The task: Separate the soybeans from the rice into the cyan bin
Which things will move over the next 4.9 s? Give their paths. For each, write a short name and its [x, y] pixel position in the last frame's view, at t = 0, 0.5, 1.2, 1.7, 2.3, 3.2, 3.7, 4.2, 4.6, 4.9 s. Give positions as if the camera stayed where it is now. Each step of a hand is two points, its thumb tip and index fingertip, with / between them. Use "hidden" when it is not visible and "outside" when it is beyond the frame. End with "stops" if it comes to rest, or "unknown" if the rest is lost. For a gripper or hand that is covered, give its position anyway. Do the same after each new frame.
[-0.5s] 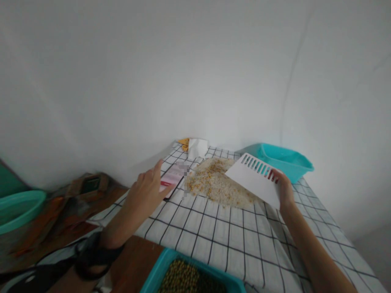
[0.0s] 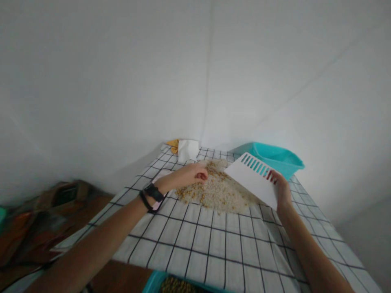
white slotted plastic scraper: [254, 177] [239, 192] [198, 233] [231, 200] [251, 176] [239, 183] stops
left hand: [203, 180]/[206, 181] [203, 184]/[206, 190] [203, 184]/[205, 190] [204, 185]/[206, 188] [204, 193]/[202, 200] [193, 183]/[198, 183] [191, 195]/[193, 194] [197, 190]/[198, 192] [202, 191]/[204, 191] [205, 197]/[205, 200]

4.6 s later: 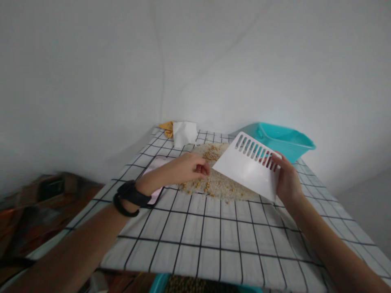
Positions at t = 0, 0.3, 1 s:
left hand: [205, 178]/[207, 178] [208, 185]/[208, 188] [193, 159]/[199, 161]

